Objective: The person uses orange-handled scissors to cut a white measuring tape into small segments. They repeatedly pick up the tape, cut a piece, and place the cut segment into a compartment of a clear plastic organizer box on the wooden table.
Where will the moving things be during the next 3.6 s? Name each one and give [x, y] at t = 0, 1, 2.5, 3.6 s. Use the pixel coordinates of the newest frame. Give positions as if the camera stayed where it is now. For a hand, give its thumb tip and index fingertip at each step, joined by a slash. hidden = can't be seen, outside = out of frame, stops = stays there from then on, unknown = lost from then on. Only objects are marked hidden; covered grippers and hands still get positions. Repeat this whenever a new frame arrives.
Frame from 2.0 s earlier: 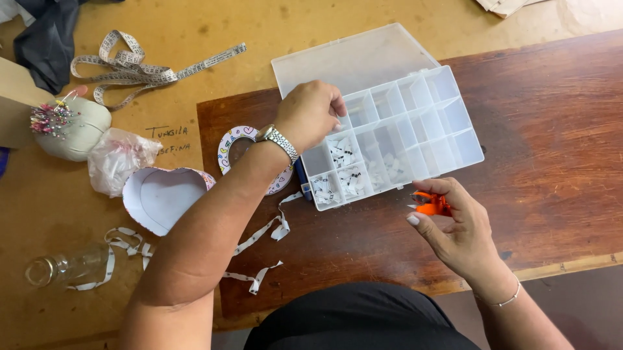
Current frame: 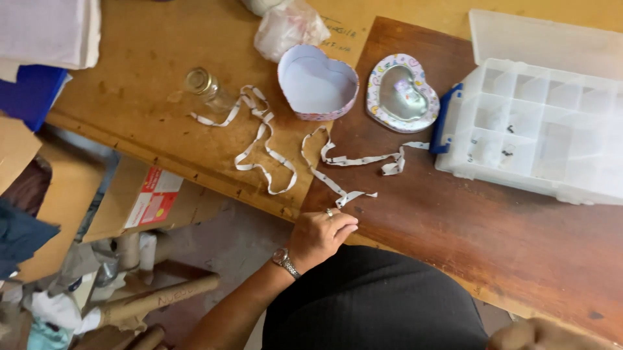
orange-handled scissors: hidden [524, 270] [584, 289] [532, 150]
long white printed tape strip: [326, 167] [353, 159] [395, 247] [479, 239]
short white tape piece: hidden hidden [368, 151] [497, 175]
left hand: [355, 224]/[353, 223] [396, 130]/[395, 127] [344, 177]/[345, 174] [489, 189]/[512, 166]
right hand: outside/[551, 349] [476, 258]/[474, 233] [552, 285]/[548, 299] [514, 154]/[524, 133]

